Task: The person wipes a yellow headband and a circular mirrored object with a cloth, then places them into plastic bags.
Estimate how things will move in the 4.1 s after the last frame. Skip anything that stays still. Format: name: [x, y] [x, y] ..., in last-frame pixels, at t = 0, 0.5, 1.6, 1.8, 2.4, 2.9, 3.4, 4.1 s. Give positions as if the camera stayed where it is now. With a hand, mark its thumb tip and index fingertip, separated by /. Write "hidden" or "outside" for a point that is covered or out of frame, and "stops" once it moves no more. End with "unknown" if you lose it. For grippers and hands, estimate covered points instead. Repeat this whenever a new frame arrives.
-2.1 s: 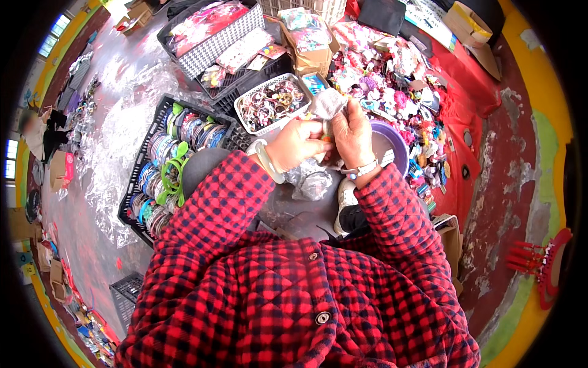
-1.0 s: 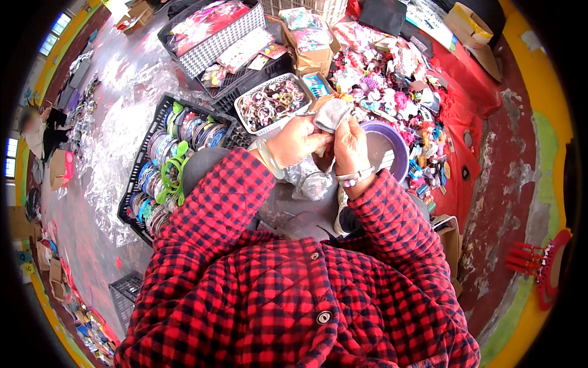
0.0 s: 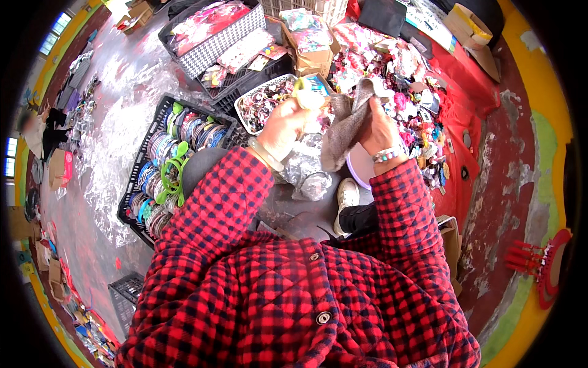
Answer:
grey cloth: [347, 124] [337, 106] [343, 123] [324, 110] [358, 105] [331, 106] [354, 101] [355, 124]
yellow headband with a bow: [306, 98] [303, 102] [315, 107] [299, 100] [336, 102] [336, 137] [322, 102] [335, 108]
left hand: [313, 106]/[321, 101] [295, 100]/[304, 97] [306, 103]/[311, 98] [303, 102]/[308, 97] [318, 108]/[322, 118] [340, 142]/[346, 143] [325, 117]/[334, 110] [336, 134]/[340, 133]
right hand: [373, 98]/[359, 94] [338, 108]/[331, 99] [355, 105]/[348, 103] [333, 112]/[326, 105] [370, 94]/[361, 96] [338, 112]/[338, 116] [367, 101]/[350, 97] [369, 104]/[363, 104]

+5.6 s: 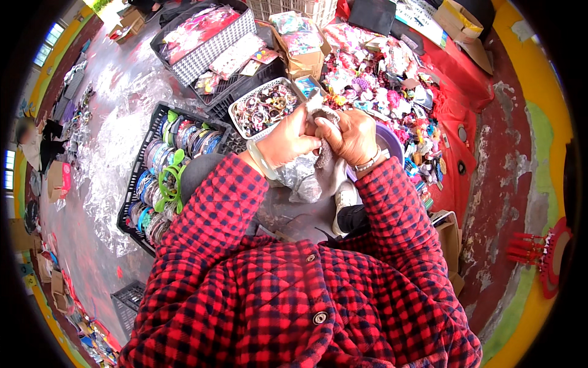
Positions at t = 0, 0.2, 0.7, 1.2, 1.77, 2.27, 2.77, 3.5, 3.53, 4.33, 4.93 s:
grey cloth: [326, 143] [340, 124] [323, 154] [340, 151] [361, 118] [333, 101] [329, 99] [330, 113] [330, 113] [356, 111] [317, 137]
yellow headband with a bow: [312, 109] [322, 120] [324, 124] [325, 128] [304, 114] [309, 117] [310, 113] hidden hidden [295, 101] [292, 100]
left hand: [321, 141]/[326, 99] [310, 130]/[309, 90] [316, 142]/[323, 100] [315, 135]/[320, 102] [296, 107]/[304, 100] [310, 121]/[312, 105] [315, 131]/[319, 104] [321, 132]/[324, 111] [321, 131]/[325, 112] [288, 94]/[296, 89] [295, 103]/[301, 97]
right hand: [317, 125]/[328, 121] [345, 108]/[348, 114] [317, 126]/[331, 130] [343, 108]/[347, 122] [404, 86]/[385, 86] [336, 118]/[327, 103] [317, 122]/[325, 100] [329, 112]/[330, 105] [330, 111]/[331, 104] [376, 93]/[363, 84] [313, 120]/[308, 112]

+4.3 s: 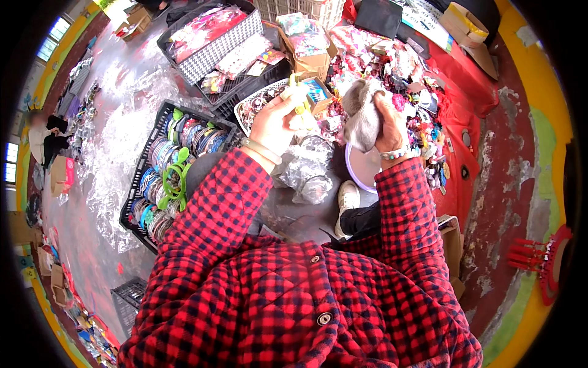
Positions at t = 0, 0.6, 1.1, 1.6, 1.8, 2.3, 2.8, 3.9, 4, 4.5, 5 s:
grey cloth: [362, 114] [322, 139] [329, 145] [337, 135] [328, 141] [321, 125] [330, 124] [360, 101] [373, 113] [338, 109] [331, 123]
yellow headband with a bow: [301, 103] [299, 102] [304, 106] [301, 113] [303, 107] [314, 103] [316, 92] [300, 105] [303, 97] [353, 131] [349, 135]
left hand: [295, 96]/[303, 91] [302, 104]/[307, 99] [301, 103]/[306, 99] [284, 92]/[291, 91] [288, 95]/[295, 91] [297, 97]/[305, 93] [281, 87]/[298, 85] [266, 87]/[279, 91] [269, 87]/[284, 92] [317, 119]/[327, 126] [327, 140]/[325, 114]
right hand: [381, 96]/[369, 87] [319, 122]/[314, 114] [321, 128]/[315, 118] [336, 122]/[325, 117] [324, 130]/[317, 122] [321, 128]/[323, 124] [332, 136]/[330, 129] [364, 110]/[362, 104] [370, 100]/[367, 100] [340, 109]/[337, 98] [332, 122]/[327, 114]

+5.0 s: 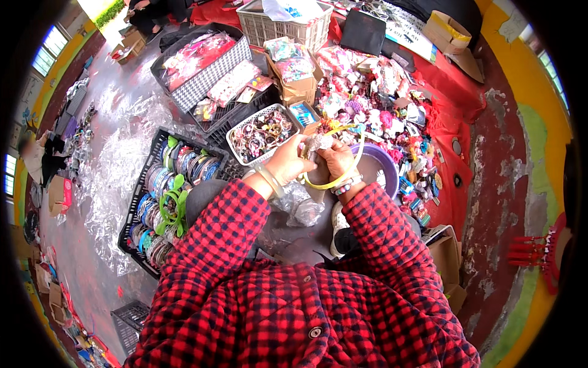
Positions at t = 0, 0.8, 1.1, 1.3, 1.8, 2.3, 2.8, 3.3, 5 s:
grey cloth: [318, 147] [350, 132] [368, 131] [317, 158] [330, 151] [336, 143] [329, 139] [320, 150] [373, 124]
yellow headband with a bow: [335, 158] [334, 157] [294, 115] [295, 114] [324, 106] [316, 148] [339, 159] [332, 155] [329, 161]
left hand: [314, 164]/[312, 139] [312, 164]/[319, 156] [280, 134]/[282, 123] [271, 125]/[260, 103] [261, 110]/[267, 108] [293, 131]/[313, 156] [320, 166]/[317, 161] [310, 164]/[313, 160] [306, 167]/[310, 168]
right hand: [319, 146]/[313, 139] [357, 122]/[353, 120] [371, 129]/[365, 115] [330, 149]/[312, 132] [335, 144]/[327, 133] [342, 133]/[335, 123] [327, 137]/[323, 130] [315, 156]/[309, 145] [371, 124]/[371, 122]

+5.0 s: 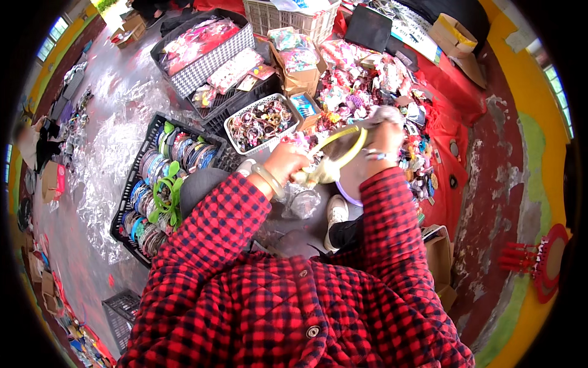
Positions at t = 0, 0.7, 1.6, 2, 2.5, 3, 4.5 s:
grey cloth: [379, 121] [333, 135] [344, 138] [345, 136] [352, 132] [371, 131] [344, 179]
yellow headband with a bow: [333, 155] [339, 159] [303, 103] [341, 129] [348, 130] [319, 101] [162, 193]
left hand: [308, 159]/[312, 160] [312, 157]/[314, 160] [272, 108]/[269, 105] [317, 145]/[316, 137] [324, 158]/[323, 153] [300, 134]/[297, 130] [149, 209]/[152, 209]
right hand: [377, 121]/[376, 119] [328, 129]/[323, 126] [355, 123]/[350, 117] [341, 123]/[341, 118] [338, 127]/[344, 120] [361, 123]/[362, 113] [343, 170]/[335, 165]

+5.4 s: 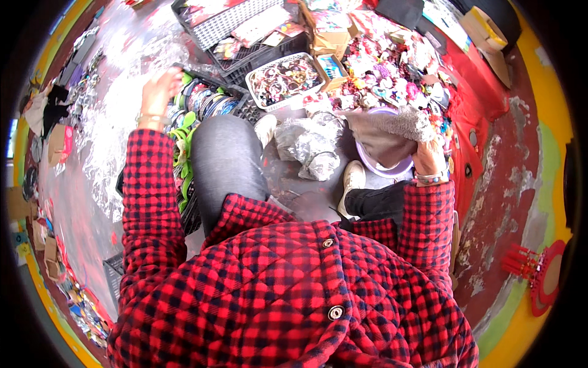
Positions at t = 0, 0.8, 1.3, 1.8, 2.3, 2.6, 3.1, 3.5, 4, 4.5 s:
grey cloth: [390, 133] [418, 138] [426, 133] [422, 131] [396, 111] [413, 99] [400, 85] [398, 87] [392, 90] [393, 91]
thin dark headband with pale decorations: hidden hidden [328, 129] [327, 117] [345, 90] [371, 86] [386, 54] [389, 63] stops
left hand: [175, 71]/[180, 71] [324, 123]/[323, 127] [328, 129]/[325, 123] [320, 99]/[320, 101] [333, 87]/[339, 83] [326, 98]/[341, 94] [372, 85]/[364, 73] [373, 86]/[367, 76] [371, 86]/[372, 84] [368, 92]/[366, 91]
right hand: [420, 128]/[411, 111] [437, 120]/[427, 114] [442, 120]/[428, 116] [425, 125]/[420, 116] [432, 101]/[411, 92] [419, 86]/[408, 76] [389, 69]/[382, 68] [393, 78]/[389, 72] stops

